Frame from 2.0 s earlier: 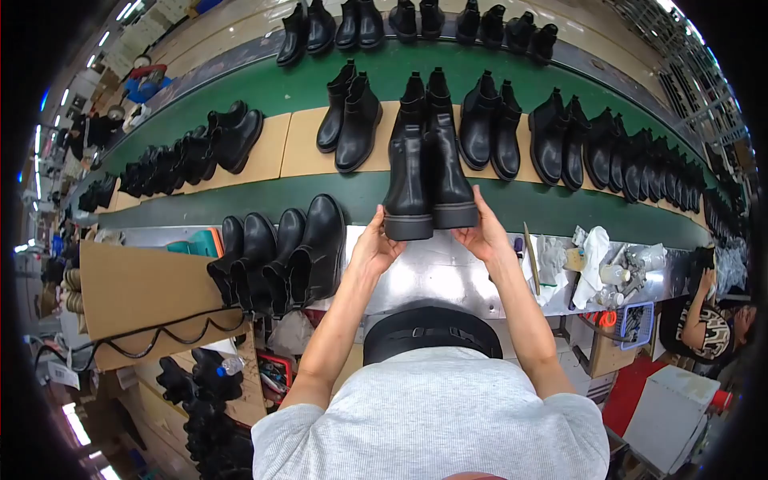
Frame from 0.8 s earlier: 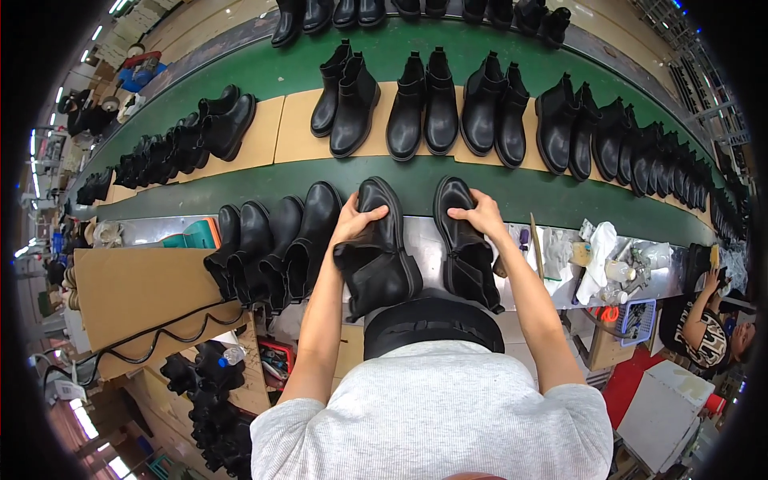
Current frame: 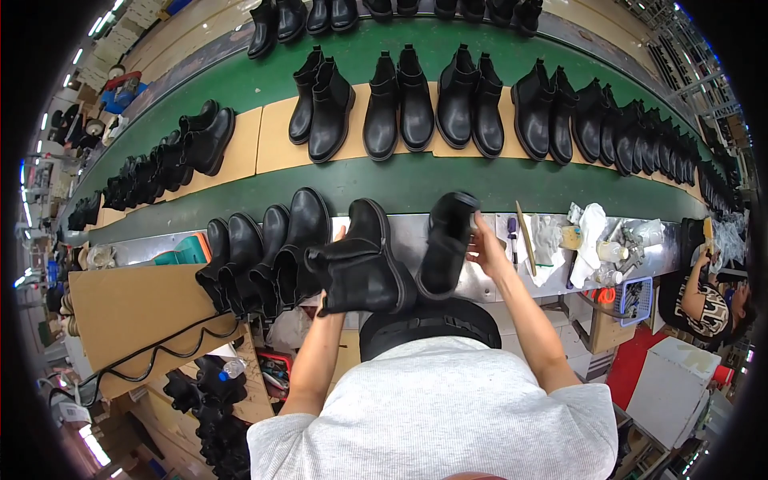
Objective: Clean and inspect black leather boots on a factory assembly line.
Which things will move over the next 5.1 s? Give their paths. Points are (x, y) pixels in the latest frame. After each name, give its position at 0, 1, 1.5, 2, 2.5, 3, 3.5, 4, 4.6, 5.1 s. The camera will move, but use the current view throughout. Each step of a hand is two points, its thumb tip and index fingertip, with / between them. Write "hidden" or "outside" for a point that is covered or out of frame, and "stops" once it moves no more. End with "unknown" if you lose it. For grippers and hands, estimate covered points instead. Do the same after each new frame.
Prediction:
black leather ankle boot: (364, 264) (386, 209) (405, 267) (417, 271) (423, 267) (427, 268) (427, 267) (425, 267) (415, 267) (389, 242)
black leather ankle boot: (445, 246) (432, 201) (418, 207) (418, 207) (418, 207) (418, 207) (418, 207) (418, 207) (418, 207) (429, 237)
thin wooden stick: (526, 238) (526, 238) (520, 214) (461, 312) (440, 303) (443, 302) (438, 304) (436, 305) (455, 302) (481, 298)
left hand: (353, 224)/(373, 226) (365, 210)/(354, 213) (388, 262)/(363, 250) (399, 265)/(369, 247) (406, 264)/(379, 248) (410, 267)/(386, 248) (406, 270)/(384, 251) (405, 270)/(383, 252) (389, 268)/(367, 251) (365, 256)/(357, 242)
right hand: (474, 218)/(458, 229) (456, 194)/(431, 199) (523, 219)/(526, 212) (469, 314)/(466, 321) (443, 301)/(459, 321) (444, 303)/(461, 320) (439, 308)/(456, 321) (437, 308)/(456, 318) (463, 299)/(454, 306) (447, 235)/(443, 240)

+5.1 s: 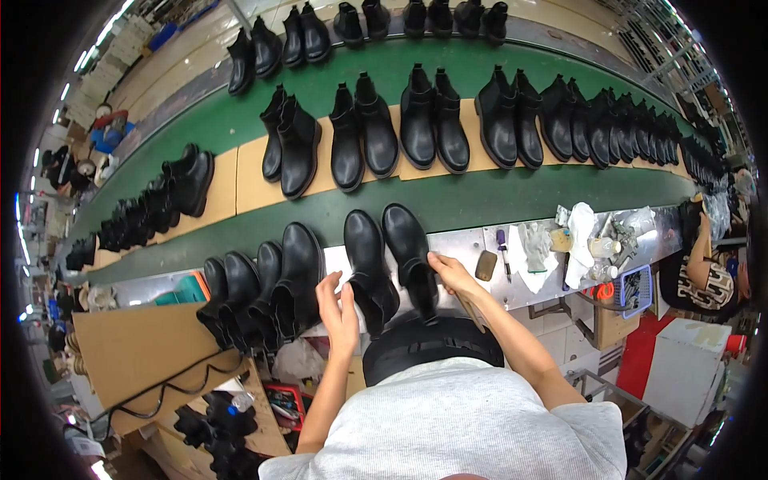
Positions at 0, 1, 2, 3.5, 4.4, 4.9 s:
black leather ankle boot: (370, 270) (218, 207) (204, 167) stops
black leather ankle boot: (410, 258) (258, 210) (223, 166) stops
black leather ankle boot: (274, 136) (274, 136) (257, 132) (375, 229) stops
black leather ankle boot: (299, 148) (299, 148) (284, 159) (377, 285) stops
thin wooden stick: (472, 311) (496, 230) (500, 247) stops
tan rubber cleaning block: (486, 265) (486, 265) (486, 265) (435, 286) (412, 284) (419, 281)
left hand: (347, 286)/(339, 273) (226, 223)/(222, 214) (266, 133)/(259, 138) (408, 271)/(399, 269) (409, 264)/(396, 257) (408, 263)/(397, 256)
right hand: (429, 254)/(427, 259) (483, 255)/(489, 234) (437, 310)/(438, 269) (426, 297)/(428, 279) (412, 293)/(413, 285) (416, 292)/(415, 285)

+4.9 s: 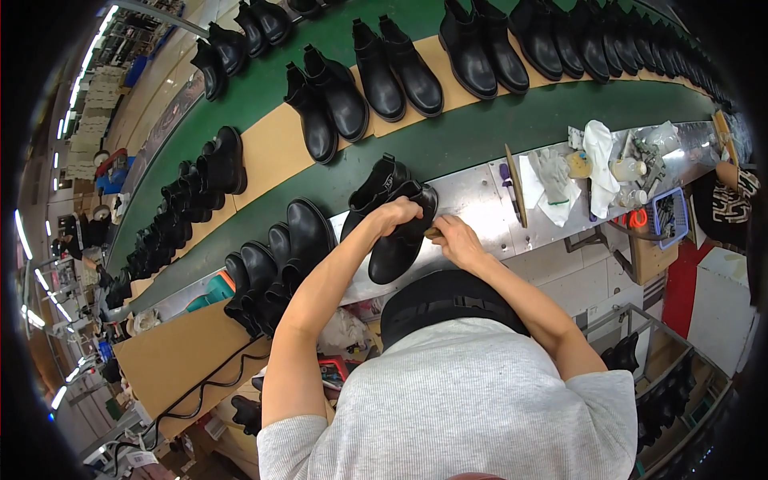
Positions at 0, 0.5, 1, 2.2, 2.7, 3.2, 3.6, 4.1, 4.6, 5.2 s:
black leather ankle boot: (400, 238) (399, 239) (401, 239) (399, 240) (406, 230) (372, 222) (364, 225) (372, 222) (408, 205) (408, 249)
tan rubber cleaning block: (432, 232) (423, 234) (434, 232) (421, 235) (439, 228) (417, 250) (402, 238) (415, 235) (482, 182) (494, 196)
left hand: (422, 215)/(412, 209) (423, 216)/(410, 210) (422, 214)/(412, 208) (424, 212)/(419, 209) (417, 203)/(409, 201) (352, 203)/(375, 209) (348, 210)/(373, 213) (358, 208)/(380, 212) (405, 226)/(407, 216) (397, 229)/(379, 206)
right hand: (434, 243)/(432, 236) (427, 244)/(427, 234) (438, 241)/(436, 231) (432, 242)/(426, 236) (443, 235)/(442, 227) (423, 232)/(423, 217) (407, 217)/(418, 204) (417, 217)/(429, 208) (494, 170)/(501, 167) (456, 213)/(454, 199)

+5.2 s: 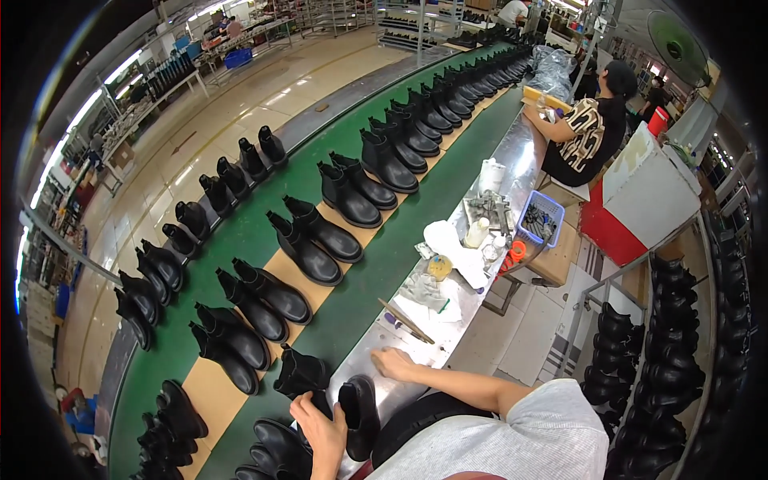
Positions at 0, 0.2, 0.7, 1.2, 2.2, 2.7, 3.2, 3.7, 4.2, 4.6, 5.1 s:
black leather ankle boot: (302, 378) (302, 378) (304, 379) (317, 389) (352, 387) (322, 366) (312, 418) (343, 373) (344, 381) (342, 385) (331, 363)
black leather ankle boot: (359, 416) (359, 416) (357, 414) (354, 414) (324, 408) (356, 382) (297, 406) (314, 416) (311, 431) (317, 427) (329, 406)
left hand: (340, 408)/(317, 400) (356, 416)/(328, 409) (343, 414)/(303, 392) (327, 404)/(309, 398) (297, 403)/(291, 411) (297, 408)/(316, 396) (304, 403)/(326, 388) (327, 412)/(328, 405) (325, 413)/(324, 399) (308, 419)/(319, 398) (274, 426)/(289, 402)
right hand: (381, 368)/(374, 360) (395, 352)/(384, 341) (376, 373)/(365, 357) (388, 369)/(381, 354) (369, 363)/(373, 364) (367, 357)/(371, 372) (336, 363)/(336, 367) (363, 363)/(354, 347) (367, 374)/(356, 360) (365, 379)/(353, 365) (347, 338)/(353, 338)

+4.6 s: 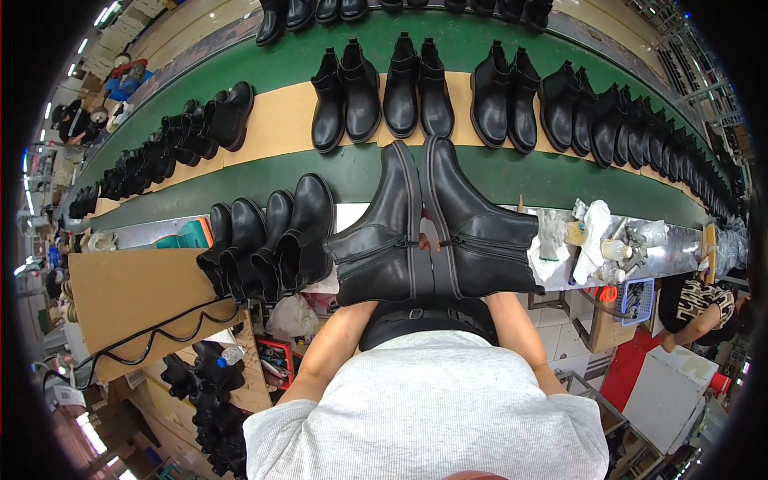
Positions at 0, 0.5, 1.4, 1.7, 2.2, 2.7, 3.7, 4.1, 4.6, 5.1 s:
black leather ankle boot: (473, 228) (466, 197) (444, 159) (435, 178) (444, 181) (471, 187) (489, 189) (492, 191) (446, 214) (429, 235)
black leather ankle boot: (384, 233) (417, 227) (401, 165) (396, 182) (403, 184) (426, 182) (436, 186) (439, 187) (406, 208) (395, 238)
purple-capped marker pen: (510, 229) (510, 229) (510, 229) (510, 229) (512, 230) (529, 222) (521, 227) (522, 221) (537, 214) (517, 227)
left hand: (381, 219)/(404, 211) (353, 195)/(377, 188) (374, 196)/(386, 203) (369, 206)/(411, 213) (379, 202)/(423, 194) (410, 203)/(449, 195) (427, 204)/(465, 203) (430, 206)/(468, 205) (387, 228)/(421, 223) (407, 222)/(372, 192)
right hand: (463, 239)/(462, 218) (484, 195)/(477, 199) (478, 186)/(457, 191) (467, 200)/(451, 201) (511, 258)/(513, 258) (493, 222)/(499, 211) (492, 222)/(497, 216) (493, 226)/(499, 220) (520, 233)/(524, 229) (422, 214)/(460, 187)

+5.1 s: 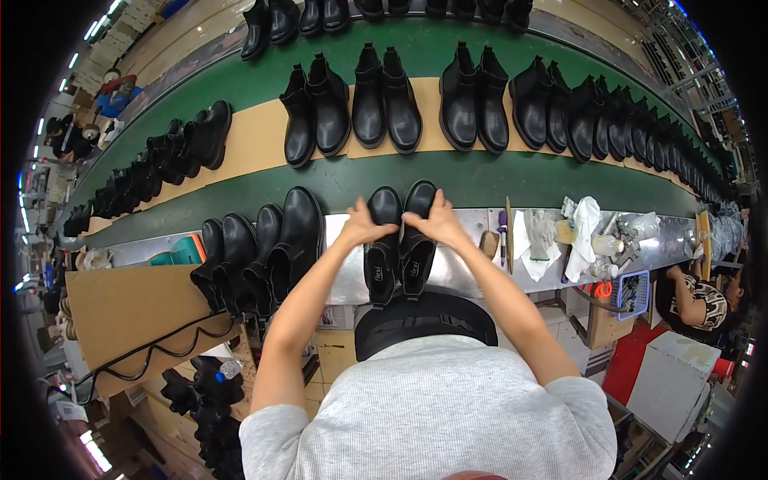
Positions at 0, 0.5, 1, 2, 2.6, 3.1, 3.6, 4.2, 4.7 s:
black leather ankle boot: (416, 240) (448, 236) (470, 243) (439, 204) (405, 235) (421, 260) (427, 266) (425, 265) (240, 143)
black leather ankle boot: (383, 245) (356, 243) (364, 254) (385, 207) (369, 224) (385, 233) (391, 230) (389, 228) (203, 119)
thin wooden stick: (509, 234) (509, 234) (509, 234) (509, 234) (509, 234) (511, 237) (429, 298) (423, 295) (486, 242)
left hand: (394, 228)/(358, 200) (358, 207)/(348, 186) (339, 211)/(371, 184) (361, 204)/(352, 203) (381, 220)/(363, 218) (395, 253)/(380, 256) (413, 258)/(396, 258) (409, 258)/(393, 261) (222, 124)/(203, 130)
right hand: (408, 220)/(445, 191) (448, 204)/(446, 186) (488, 189)/(458, 178) (460, 195)/(443, 194) (429, 235)/(424, 237) (507, 219)/(515, 212) (442, 298)/(451, 300) (432, 298)/(446, 301) (493, 246)/(497, 256)

